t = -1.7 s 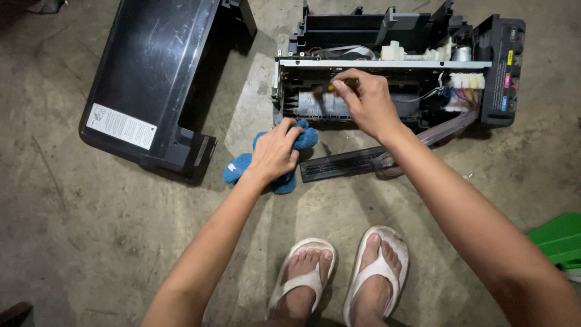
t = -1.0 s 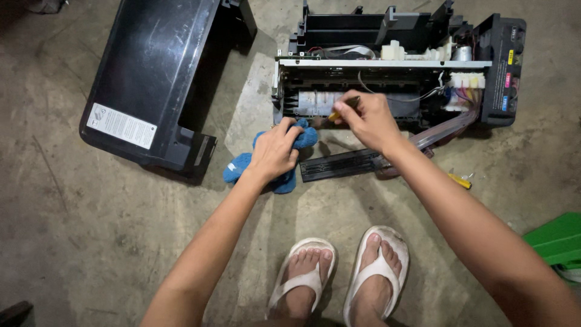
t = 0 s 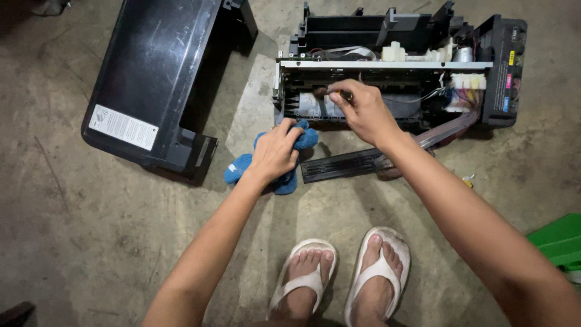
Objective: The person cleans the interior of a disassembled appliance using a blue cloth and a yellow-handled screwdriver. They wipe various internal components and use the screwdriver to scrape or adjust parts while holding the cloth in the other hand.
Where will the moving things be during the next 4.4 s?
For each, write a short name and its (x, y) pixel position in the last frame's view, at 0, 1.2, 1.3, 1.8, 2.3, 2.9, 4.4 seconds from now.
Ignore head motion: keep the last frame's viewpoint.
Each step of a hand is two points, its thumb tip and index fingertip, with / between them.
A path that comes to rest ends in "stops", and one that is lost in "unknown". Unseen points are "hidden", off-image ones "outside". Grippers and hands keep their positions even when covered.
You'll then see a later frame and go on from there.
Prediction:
yellow-handled brush: (334, 93) (306, 85) (312, 89) (317, 78) (312, 97) (322, 88) (312, 90)
left hand: (295, 150)/(301, 131) (293, 152)/(300, 133) (293, 152)/(301, 134) (293, 152)/(300, 134) (292, 152)/(300, 135) (291, 158)/(299, 144) (292, 156)/(299, 143)
right hand: (332, 97)/(332, 90) (309, 90)/(309, 81) (310, 87)/(309, 83) (313, 65)/(318, 56) (310, 87)/(313, 81) (331, 71)/(328, 76) (313, 90)/(315, 87)

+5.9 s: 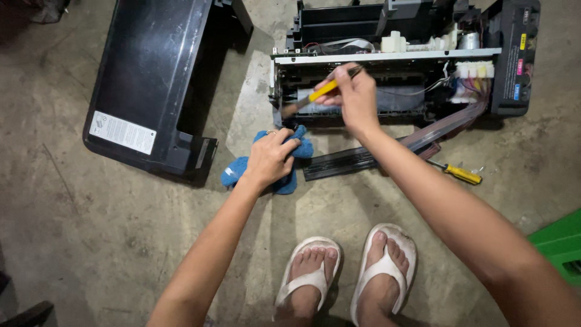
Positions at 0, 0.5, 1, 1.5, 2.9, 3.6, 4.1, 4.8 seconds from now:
yellow-handled brush: (320, 93) (319, 77) (313, 101) (321, 90) (320, 76) (311, 93) (311, 106) (305, 105)
right hand: (340, 66)/(331, 76) (337, 65)/(328, 72) (326, 78)/(319, 88) (334, 68)/(326, 79) (321, 58)/(319, 68) (322, 86)/(316, 87) (312, 96)/(312, 97) (306, 98)/(307, 96)

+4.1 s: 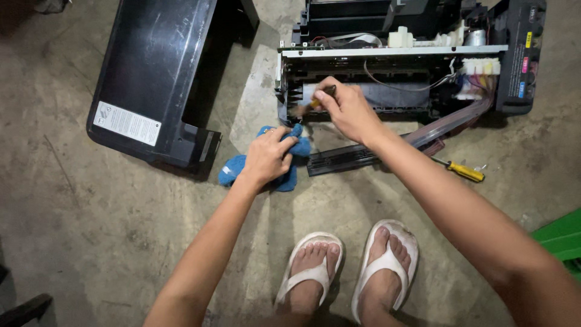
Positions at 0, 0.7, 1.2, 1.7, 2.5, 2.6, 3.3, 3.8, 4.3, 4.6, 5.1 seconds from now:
yellow-handled brush: (314, 103) (309, 102) (301, 122) (338, 88) (346, 84) (343, 92) (321, 105) (334, 136) (316, 144) stops
blue cloth: (267, 160) (266, 158) (262, 154) (260, 151) (257, 138) stops
left hand: (288, 154)/(294, 141) (285, 151)/(292, 140) (274, 141)/(281, 120) (279, 144)/(294, 129) (286, 130)/(301, 116) (292, 133)/(306, 116) (284, 135)/(297, 124) (281, 137)/(293, 123) stops
right hand: (316, 93)/(315, 94) (310, 95)/(311, 93) (296, 104)/(298, 108) (345, 70)/(341, 78) (357, 69)/(351, 75) (354, 81)/(348, 85) (325, 95)/(323, 96) (334, 159)/(329, 150) (320, 175)/(316, 168) (317, 172)/(313, 163) (319, 170)/(317, 166)

